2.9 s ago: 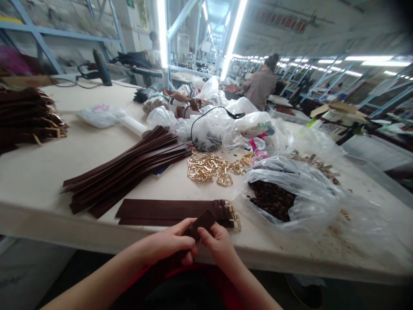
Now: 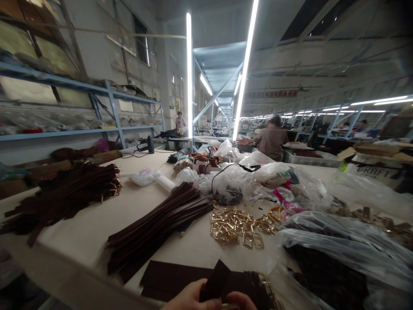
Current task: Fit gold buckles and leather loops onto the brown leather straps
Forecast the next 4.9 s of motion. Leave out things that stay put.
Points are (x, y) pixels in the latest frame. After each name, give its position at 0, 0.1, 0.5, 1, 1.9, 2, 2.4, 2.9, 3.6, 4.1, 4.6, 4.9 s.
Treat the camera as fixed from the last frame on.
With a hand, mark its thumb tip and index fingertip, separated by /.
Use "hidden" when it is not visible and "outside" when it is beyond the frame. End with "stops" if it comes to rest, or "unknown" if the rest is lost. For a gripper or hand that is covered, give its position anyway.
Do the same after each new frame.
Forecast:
brown leather strap: (214, 284) (217, 291) outside outside outside outside outside outside outside outside stops
gold buckle: hidden hidden (244, 295) (240, 304) outside outside outside outside stops
left hand: (224, 305)/(222, 300) (221, 293)/(222, 299) outside outside outside outside outside outside outside outside outside outside

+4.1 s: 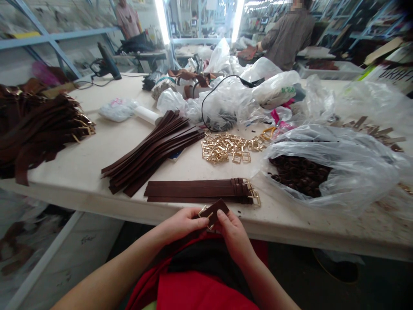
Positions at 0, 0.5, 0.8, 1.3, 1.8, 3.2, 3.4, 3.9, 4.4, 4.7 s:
brown leather strap: (199, 226) (199, 224) (199, 225) (201, 226) (205, 219) (209, 212) (204, 208) (205, 213) (202, 205) (207, 210)
gold buckle: (206, 216) (207, 217) (208, 217) (209, 217) (209, 216) (213, 208) (206, 205) (208, 210) (203, 202) (208, 209)
small brown leather loop: hidden hidden hidden hidden hidden hidden hidden (292, 168) (225, 194) (224, 199)
left hand: (212, 222)/(213, 227) (212, 220)/(213, 224) (212, 220)/(213, 225) (215, 223)/(214, 226) (218, 221)/(215, 225) (218, 214)/(215, 202) (216, 210)/(214, 209) (219, 217)/(216, 216) (211, 205)/(210, 202) (216, 214)/(215, 211)
right hand: (218, 212)/(212, 210) (218, 208)/(212, 207) (219, 208)/(213, 209) (214, 213)/(211, 211) (218, 215)/(215, 214) (223, 214)/(217, 209) (263, 188)/(258, 185) (294, 168)/(292, 166) (226, 198)/(224, 198) (227, 201)/(227, 199)

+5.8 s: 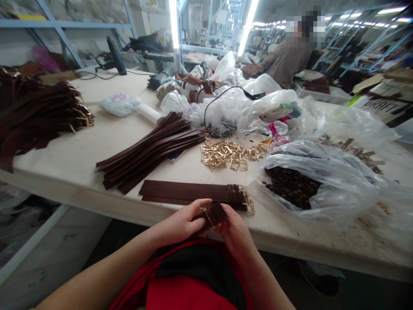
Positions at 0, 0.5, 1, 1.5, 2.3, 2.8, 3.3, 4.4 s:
brown leather strap: (200, 221) (201, 226) (202, 229) (202, 231) (198, 237) (196, 244) (197, 231) (202, 192)
gold buckle: (210, 217) (210, 225) (223, 221) (229, 222) (229, 226) (228, 229) (234, 225) (244, 194)
small brown leather loop: (214, 214) hidden hidden hidden hidden (210, 233) (218, 227) (232, 191)
left hand: (207, 221)/(213, 203) (208, 226)/(211, 205) (209, 226)/(215, 227) (215, 231)/(222, 224) (207, 238)/(220, 221) (208, 241)/(212, 242) (201, 243)/(202, 240) (204, 197)/(199, 187)
right hand: (224, 207)/(216, 209) (211, 221)/(204, 223) (213, 219)/(223, 225) (214, 221)/(210, 217) (215, 223)/(212, 221) (215, 225)/(211, 223) (225, 220)/(217, 217) (241, 193)/(242, 189)

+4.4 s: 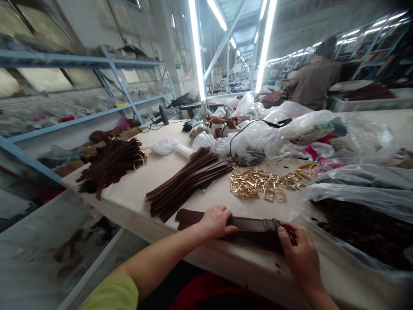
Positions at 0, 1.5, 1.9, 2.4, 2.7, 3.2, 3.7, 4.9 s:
small stack of buckled brown straps: (236, 230) (212, 232) (115, 154) (143, 175) (151, 168) stops
brown leather strap: hidden hidden hidden hidden hidden (173, 179) (182, 172) (226, 218)
left hand: (239, 230)/(232, 218) (202, 226)/(210, 217) (120, 156)/(122, 146) (143, 183)/(143, 178) (180, 170)/(180, 167) (190, 166)/(189, 166) (190, 167)/(190, 165) (235, 223)/(236, 211)
right hand: (282, 229)/(284, 225) (290, 243)/(288, 229) unknown

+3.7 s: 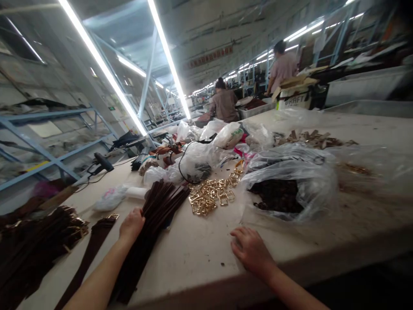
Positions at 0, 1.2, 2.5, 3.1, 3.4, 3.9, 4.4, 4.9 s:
brown leather strap: (136, 226) (197, 250) (192, 252) (184, 263) (185, 260) (180, 268) (168, 285) (187, 287)
pile of gold buckles: (212, 195) (212, 195) (209, 196) (211, 202) (214, 201) (208, 201) (212, 206) (212, 206)
left hand: (144, 215)/(144, 213) (205, 250)/(204, 236) (204, 249)/(204, 235) (204, 251)/(204, 236) (204, 250)/(204, 236) (204, 251)/(204, 236) (204, 253)/(203, 244) (207, 266)/(211, 264)
right hand: (235, 243)/(231, 237) (257, 184)/(268, 180) (217, 190)/(222, 185) (223, 190)/(226, 187) (229, 182)/(231, 180) (224, 197)/(227, 196) (236, 226)/(232, 225) (256, 215)/(258, 213)

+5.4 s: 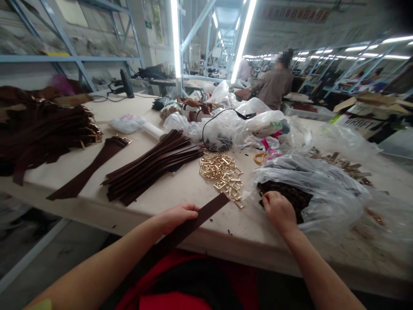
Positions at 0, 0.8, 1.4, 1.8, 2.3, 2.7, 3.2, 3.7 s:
brown leather strap: (171, 241) (189, 236) (187, 241) (184, 249) (183, 257) (184, 263) (180, 261) (194, 249)
small brown leather loop: (262, 202) (223, 211) (232, 214) (224, 219) (220, 223) (217, 222) (215, 220) (214, 224)
left hand: (198, 220)/(201, 217) (207, 221)/(209, 223) (204, 224)/(206, 226) (211, 227)/(210, 234) (214, 231)/(207, 241) (213, 230)/(215, 241) (212, 223)/(214, 236) (211, 231)/(210, 240)
right hand: (263, 199)/(263, 200) (229, 216)/(228, 213) (236, 217)/(235, 218) (228, 222)/(225, 213) (224, 228)/(221, 217) (221, 226)/(218, 215) (221, 221)/(214, 218) (220, 227)/(216, 220)

